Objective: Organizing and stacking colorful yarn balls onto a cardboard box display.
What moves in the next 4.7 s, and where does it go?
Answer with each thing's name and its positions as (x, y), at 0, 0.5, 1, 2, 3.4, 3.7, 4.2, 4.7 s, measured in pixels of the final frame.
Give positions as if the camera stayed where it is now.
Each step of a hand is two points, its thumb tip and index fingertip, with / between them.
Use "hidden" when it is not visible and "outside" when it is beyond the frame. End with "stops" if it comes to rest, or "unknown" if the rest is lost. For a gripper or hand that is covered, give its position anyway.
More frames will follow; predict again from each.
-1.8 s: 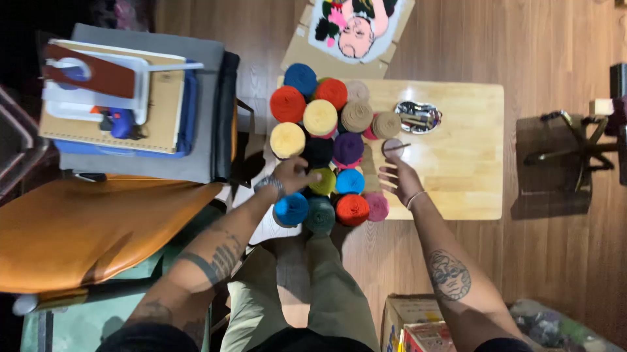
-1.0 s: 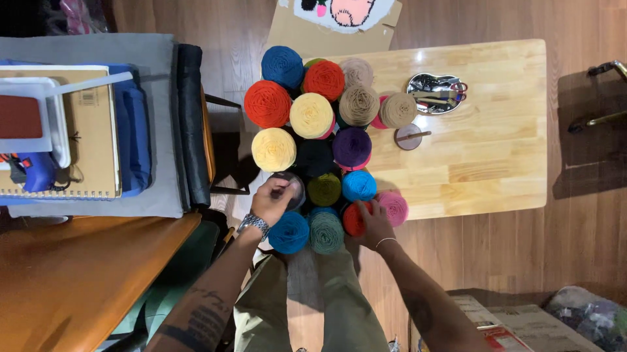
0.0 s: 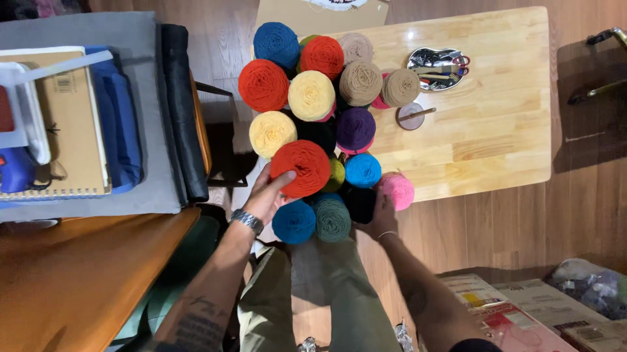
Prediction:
orange-red yarn ball: (300, 168) (302, 164) (278, 167) hidden outside outside outside outside
black yarn ball: (360, 203) (400, 195) (354, 154) hidden outside outside outside outside
left hand: (290, 174)/(287, 157) (286, 169)/(288, 151) (273, 166)/(270, 143) unknown
right hand: (353, 226)/(383, 187) (407, 203)/(412, 190) (374, 183)/(373, 116) unknown

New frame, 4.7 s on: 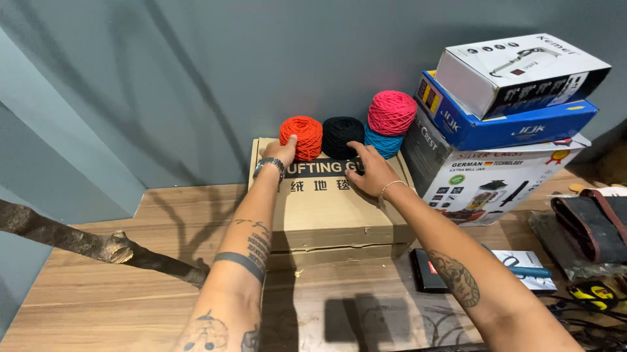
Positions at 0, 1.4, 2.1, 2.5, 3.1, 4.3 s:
left hand: (294, 135)/(289, 144) (366, 184)/(359, 187) outside unknown
right hand: (347, 173)/(349, 143) (380, 192)/(384, 176) outside outside unknown

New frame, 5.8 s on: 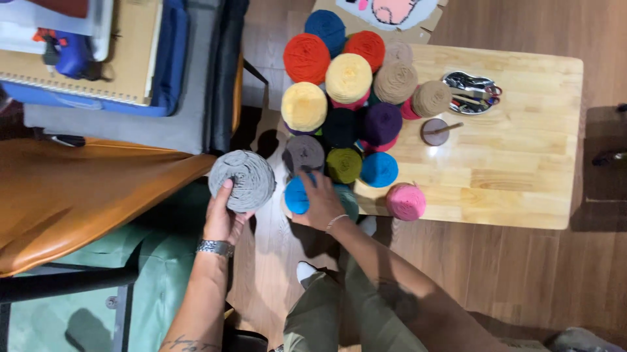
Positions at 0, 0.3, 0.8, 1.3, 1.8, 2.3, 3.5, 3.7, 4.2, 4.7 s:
light gray yarn ball: (242, 181) (254, 170) (303, 157) (290, 154) (193, 212) outside outside outside outside hidden
bright blue yarn ball: (302, 195) (292, 164) (277, 170) (266, 170) (217, 196) outside hidden hidden hidden hidden
bright blue yarn ball: (379, 169) (379, 169) (379, 166) (389, 168) (141, 215) hidden hidden hidden hidden hidden
left hand: (227, 182)/(237, 170) (228, 171)/(252, 161) (254, 161)/(278, 155) (240, 165)/(267, 155) (133, 221)/(192, 181) unknown
right hand: (292, 217)/(296, 172) (280, 190)/(302, 125) (371, 151)/(389, 137) (378, 177)/(407, 152) outside unknown

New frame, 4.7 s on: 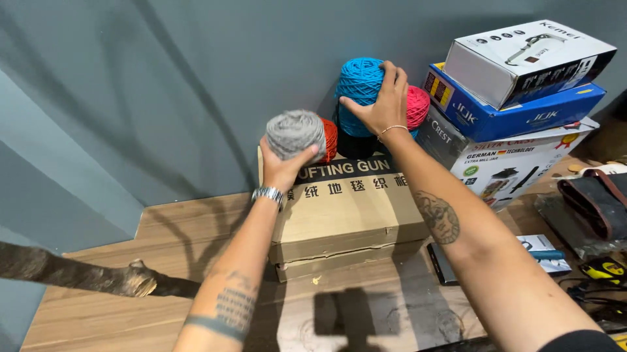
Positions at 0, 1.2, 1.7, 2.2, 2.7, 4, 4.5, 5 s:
light gray yarn ball: (295, 136) (321, 119) stops
bright blue yarn ball: (363, 81) (412, 75) (418, 80) stops
left hand: (314, 147)/(279, 127) (319, 118)/(277, 107) outside unknown
right hand: (345, 99)/(384, 60) (405, 121)/(429, 77) (613, 310)/(603, 285) outside unknown

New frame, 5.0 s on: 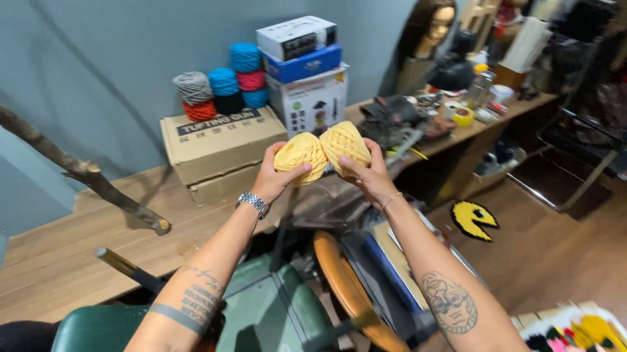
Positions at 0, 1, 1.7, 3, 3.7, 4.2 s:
pale yellow yarn ball: (300, 158) (181, 68) stops
pale yellow yarn ball: (345, 147) (207, 61) (213, 62) stops
left hand: (307, 167)/(288, 145) (192, 73)/(164, 55) (238, 73)/(228, 52) outside outside outside
right hand: (346, 158)/(357, 142) (210, 68)/(212, 49) (271, 100)/(265, 90) outside outside outside

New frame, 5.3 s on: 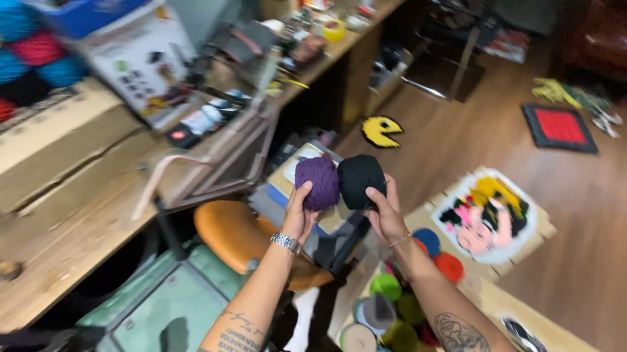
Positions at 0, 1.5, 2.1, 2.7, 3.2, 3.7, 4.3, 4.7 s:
purple yarn ball: (316, 182) outside outside outside outside outside hidden hidden
black yarn ball: (362, 182) outside outside outside outside outside hidden hidden
left hand: (307, 183)/(313, 168) outside outside outside outside (184, 101)/(191, 87) (434, 282)/(430, 263) (387, 335)/(378, 292)
right hand: (368, 191)/(372, 175) outside outside outside (44, 101)/(49, 96) (238, 114)/(239, 114) (454, 269)/(450, 267) (442, 348)/(441, 347)

